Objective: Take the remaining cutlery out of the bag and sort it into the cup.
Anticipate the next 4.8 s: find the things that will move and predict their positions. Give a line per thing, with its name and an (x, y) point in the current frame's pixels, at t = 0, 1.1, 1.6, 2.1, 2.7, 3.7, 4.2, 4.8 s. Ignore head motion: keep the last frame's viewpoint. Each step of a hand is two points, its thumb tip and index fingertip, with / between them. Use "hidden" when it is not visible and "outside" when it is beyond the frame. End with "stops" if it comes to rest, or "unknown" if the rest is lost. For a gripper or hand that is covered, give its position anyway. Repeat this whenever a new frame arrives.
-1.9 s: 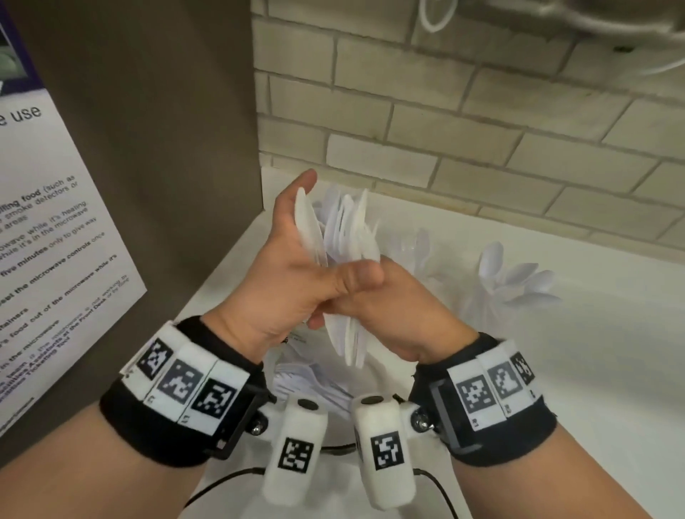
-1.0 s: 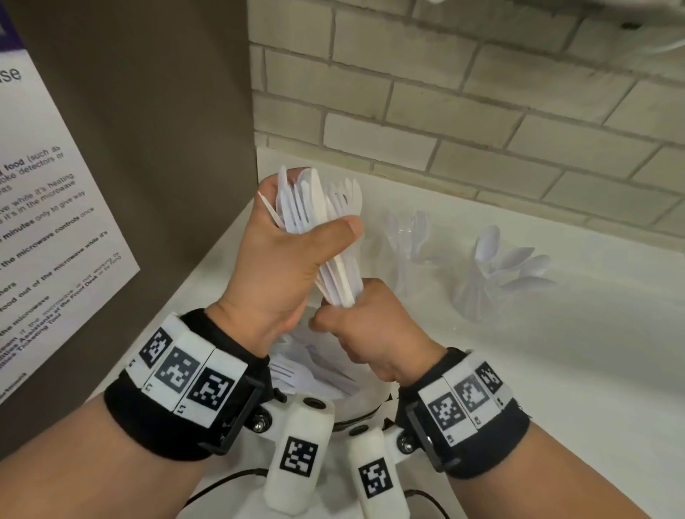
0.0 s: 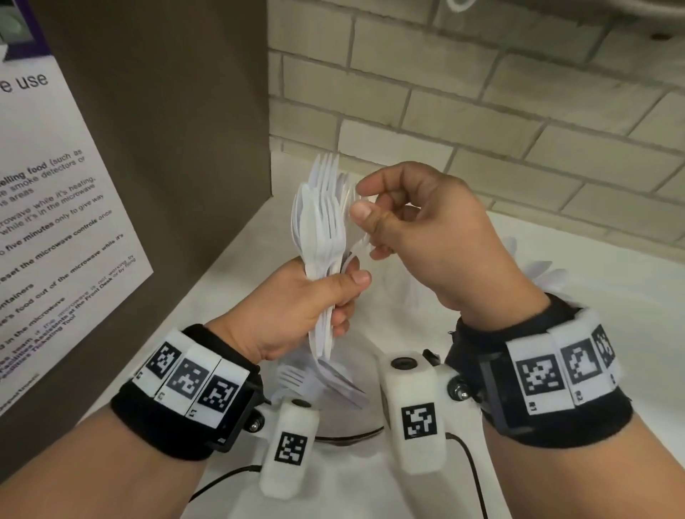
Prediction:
bunch of white plastic cutlery: (322, 251) (321, 260) (321, 253) (323, 262) (327, 258) (308, 259) (285, 234) (319, 246)
bunch of white plastic knives: hidden (372, 232) (390, 216) (381, 224) (376, 218) (462, 120) (378, 177) hidden
left hand: (371, 280)/(356, 282) (352, 269)/(353, 290) (367, 263)/(357, 259) (372, 280)/(362, 251) (374, 288)/(369, 268) (345, 270)/(337, 281) (322, 227)/(323, 237) (369, 249)/(365, 247)
right hand: (352, 205)/(356, 190) (394, 183)/(399, 200) (331, 222)/(350, 214) (333, 222)/(347, 220) (355, 203)/(353, 171) (504, 56)/(474, 64) (369, 158)/(365, 151) (334, 222)/(346, 243)

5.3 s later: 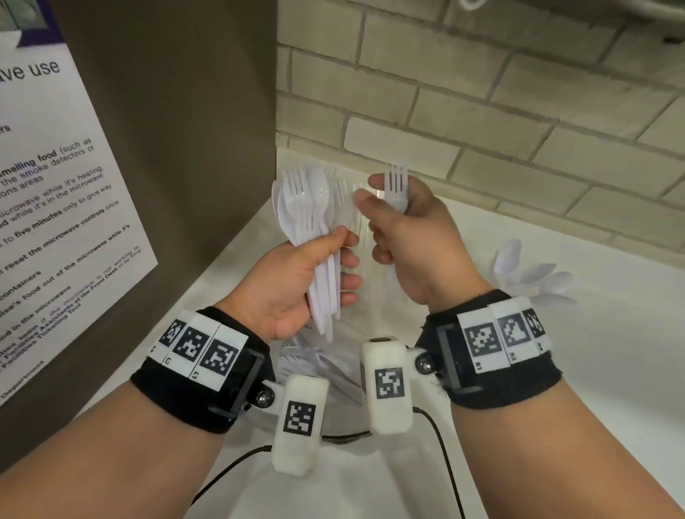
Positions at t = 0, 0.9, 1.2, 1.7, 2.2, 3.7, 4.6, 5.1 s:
bunch of white plastic cutlery: (315, 244) (325, 253) (326, 254) (322, 254) (313, 253) (343, 272) (354, 251) (347, 270)
bunch of white plastic forks: (395, 201) (395, 212) (399, 214) (395, 216) (414, 221) (401, 232) (476, 220) (455, 225)
left hand: (350, 228)/(361, 244) (361, 237)/(369, 254) (353, 243)/(366, 254) (358, 250)/(366, 258) (346, 241)/(349, 258) (339, 220)/(375, 263) (390, 275)/(369, 269) (374, 258)/(376, 291)
right hand: (361, 193)/(369, 190) (352, 212)/(352, 210) (357, 212)/(368, 209) (363, 206)/(366, 182) (410, 188)/(412, 183) (365, 234)/(358, 239) (444, 203)/(440, 205) (397, 232)/(391, 204)

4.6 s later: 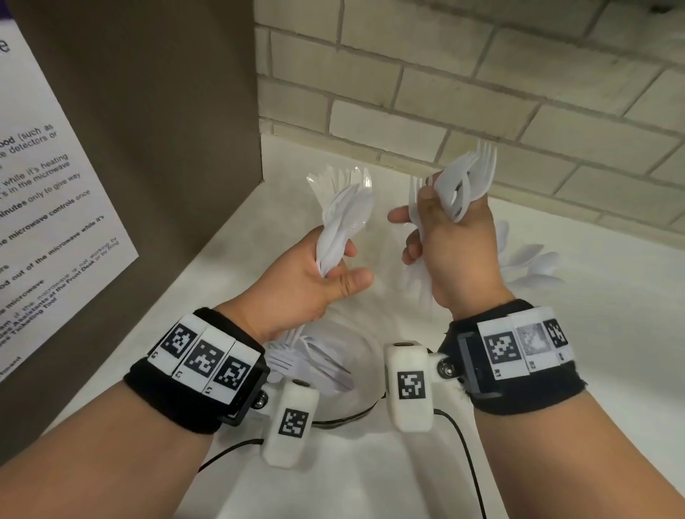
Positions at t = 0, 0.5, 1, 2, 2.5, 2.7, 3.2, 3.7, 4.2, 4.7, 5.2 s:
bunch of white plastic cutlery: (336, 235) (328, 254) (331, 256) (321, 240) (315, 239) (317, 241) (326, 243) (354, 243) (363, 267) (381, 271) (556, 219)
bunch of white plastic forks: (455, 198) (429, 202) (420, 203) (539, 150) (473, 190) (482, 190) (414, 238) stops
clear plastic zip bag: (330, 369) (330, 369) (330, 369) (330, 369) (330, 369) (330, 369) (330, 369) (330, 369) (330, 369) (330, 369) (355, 378)
left hand: (373, 259)/(353, 254) (354, 241)/(358, 275) (354, 237)/(382, 261) (345, 227)/(365, 243) (338, 224)/(360, 238) (342, 224)/(363, 239) (350, 224)/(366, 247) (391, 250)/(386, 274) (409, 306)/(412, 300) (408, 300)/(400, 291) (352, 328)/(365, 323)
right hand: (427, 184)/(423, 186) (378, 214)/(372, 186) (368, 221)/(362, 206) (523, 145)/(527, 126) (423, 191)/(441, 180) (423, 186)/(447, 175) (454, 189)/(433, 181) (371, 205)/(374, 170) (375, 254)/(368, 191) (408, 242)/(385, 213) (615, 209)/(601, 151)

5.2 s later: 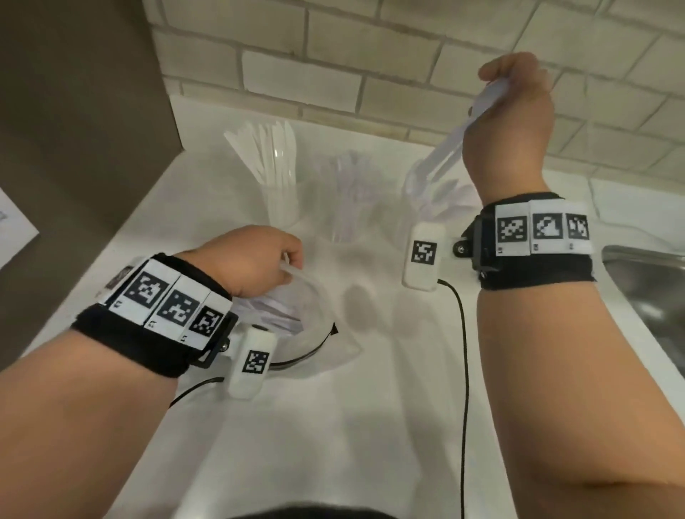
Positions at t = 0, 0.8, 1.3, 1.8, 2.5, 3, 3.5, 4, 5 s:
clear plastic zip bag: (298, 319) (295, 312) (257, 325) (263, 319) (250, 315) (248, 314) (255, 313) (213, 307) (213, 307)
bunch of white plastic cutlery: (270, 312) (270, 312) (248, 310) (260, 305) (253, 296) (255, 291) (269, 251) (309, 118) (277, 135)
left hand: (290, 275)/(301, 269) (283, 268)/(304, 256) (224, 361)/(253, 272) (235, 346)/(255, 258) (249, 331)/(248, 257) (250, 329)/(243, 258) (259, 326)/(245, 266) (238, 175)/(257, 183) (248, 204)/(266, 188)
right hand: (498, 127)/(482, 75) (367, 181)/(358, 175) (280, 343)/(273, 299) (272, 328)/(296, 298) (262, 312)/(275, 288) (270, 317)/(258, 271) (254, 285)/(258, 247) (287, 116)/(287, 108) (235, 172)/(243, 138)

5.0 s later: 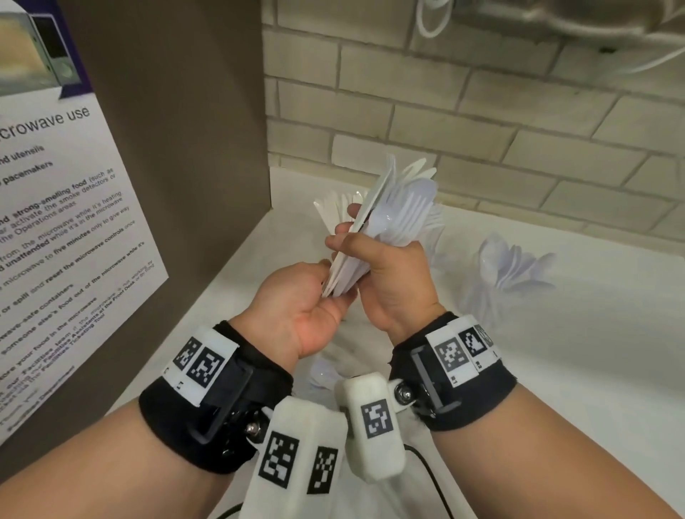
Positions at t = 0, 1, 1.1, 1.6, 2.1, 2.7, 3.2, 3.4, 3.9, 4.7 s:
bunch of white plastic cutlery: (380, 223) (334, 254) (332, 256) (322, 263) (332, 239) (296, 236) (327, 255) (328, 263) (329, 260) (340, 243)
left hand: (337, 269)/(352, 255) (357, 242)/(320, 175) (350, 239)/(317, 173) (330, 225)/(286, 169) (384, 279)/(379, 250) (328, 235)/(331, 246) (363, 263)/(348, 268) (366, 268)/(353, 269) (364, 255)/(360, 253) (376, 267)/(357, 250)
right hand: (334, 245)/(344, 217) (304, 319)/(302, 304) (301, 322)/(302, 307) (307, 349)/(316, 337) (313, 326)/(335, 323) (357, 242)/(368, 231) (342, 195)/(309, 166) (353, 220)/(306, 194) (345, 211)/(343, 216) (420, 140)/(409, 148)

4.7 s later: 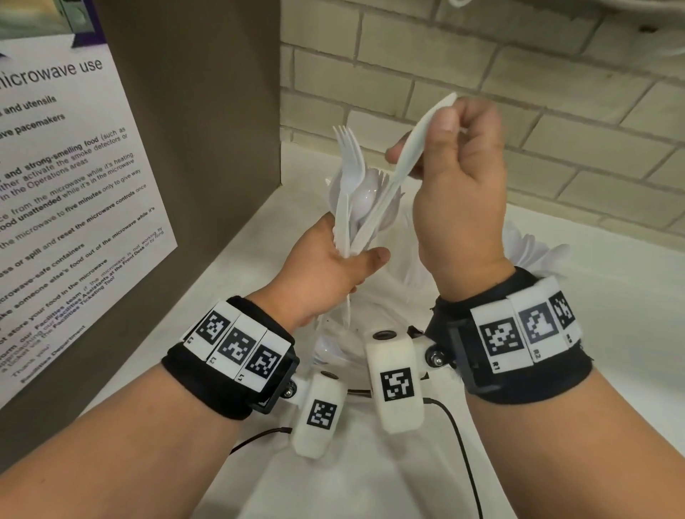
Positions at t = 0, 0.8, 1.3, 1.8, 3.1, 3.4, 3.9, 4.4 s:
bunch of white plastic cutlery: (352, 219) (345, 228) (339, 220) (344, 210) (354, 213) (356, 215) (366, 225) (331, 211)
bunch of white plastic knives: (405, 166) (426, 169) (390, 196) (381, 165) (404, 152) (396, 145) (433, 117) (435, 105)
left hand: (388, 245)/(369, 228) (383, 236)/(367, 215) (390, 253)/(383, 212) (364, 236)/(335, 215) (379, 234)/(350, 197) (383, 236)/(354, 198) (390, 257)/(366, 202) (349, 239)/(331, 210)
right hand: (447, 110)/(434, 119) (364, 186)/(381, 180) (376, 180)/(374, 189) (336, 177)/(364, 196) (379, 141)/(396, 157) (366, 144)/(371, 170) (466, 52)/(447, 58) (447, 73)/(429, 71)

